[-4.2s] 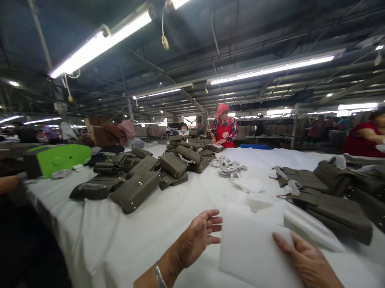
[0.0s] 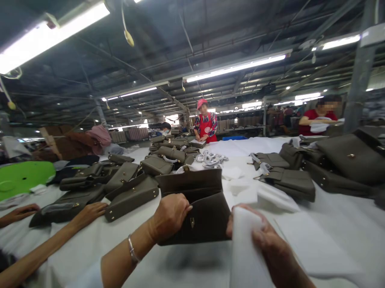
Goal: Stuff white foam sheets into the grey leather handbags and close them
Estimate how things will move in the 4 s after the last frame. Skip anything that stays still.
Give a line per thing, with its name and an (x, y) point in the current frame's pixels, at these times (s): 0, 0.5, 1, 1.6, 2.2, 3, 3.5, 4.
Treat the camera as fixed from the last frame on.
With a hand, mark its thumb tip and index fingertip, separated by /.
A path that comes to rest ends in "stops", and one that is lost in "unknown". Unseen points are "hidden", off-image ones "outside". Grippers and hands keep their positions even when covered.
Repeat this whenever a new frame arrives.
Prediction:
grey leather handbag with gold clasp: (196, 214) (213, 262) (214, 276) (210, 265) (211, 269) (210, 262) (220, 265) (216, 262)
white foam sheet: (248, 252) (278, 241) (286, 260) (286, 260) (286, 260) (286, 260) (286, 260) (301, 260)
left hand: (189, 211)/(187, 214) (196, 241)/(200, 234) (191, 254)/(193, 230) (186, 259)/(178, 243) (184, 268)/(175, 258) (183, 253)/(174, 254) (203, 256)/(205, 244) (202, 254)/(202, 243)
right hand: (249, 237)/(231, 218) (269, 223)/(255, 204) (264, 232)/(266, 223) (192, 235)/(182, 236) (182, 250)/(184, 243) (238, 232)/(242, 236) (274, 237)/(271, 237) outside/(279, 227)

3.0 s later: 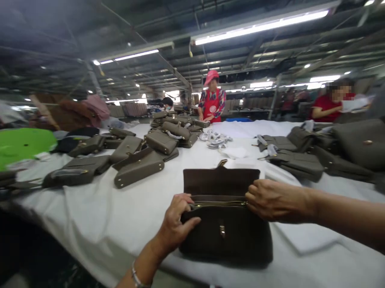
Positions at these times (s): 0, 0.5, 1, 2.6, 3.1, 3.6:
grey leather handbag with gold clasp: (225, 226) (232, 229) (228, 226) (227, 240) (229, 245) (230, 243)
white foam sheet: (306, 234) (306, 234) (309, 231) (233, 208) hidden hidden
left hand: (197, 217)/(189, 218) (216, 221)/(219, 212) (215, 219)/(215, 211) (218, 234)/(231, 223) (214, 251)/(224, 236) (214, 246)/(224, 234)
right hand: (254, 204)/(257, 208) (289, 211)/(286, 211) (333, 258)/(285, 203) (255, 209)/(234, 198) unknown

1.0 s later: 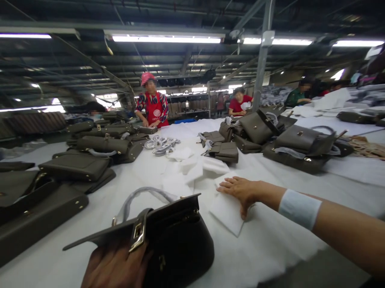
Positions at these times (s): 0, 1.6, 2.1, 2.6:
grey leather handbag with gold clasp: (161, 250) (156, 273) (156, 280) (158, 275)
white foam sheet: (230, 210) (115, 259) hidden hidden
left hand: (144, 251)/(144, 240) (144, 274)/(161, 246) outside/(152, 270) outside/(154, 267)
right hand: (247, 220)/(218, 189) (175, 222)/(152, 220) unknown

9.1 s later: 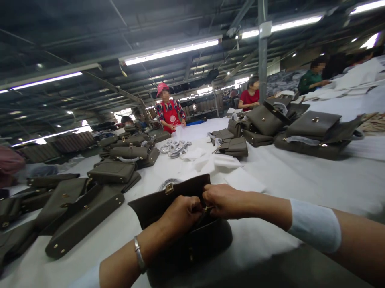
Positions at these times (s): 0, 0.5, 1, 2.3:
grey leather handbag with gold clasp: (188, 242) (188, 228) (189, 225) (181, 221)
left hand: (199, 213)/(199, 216) (188, 217)/(188, 223) (198, 214)/(192, 221) (198, 203)/(198, 204)

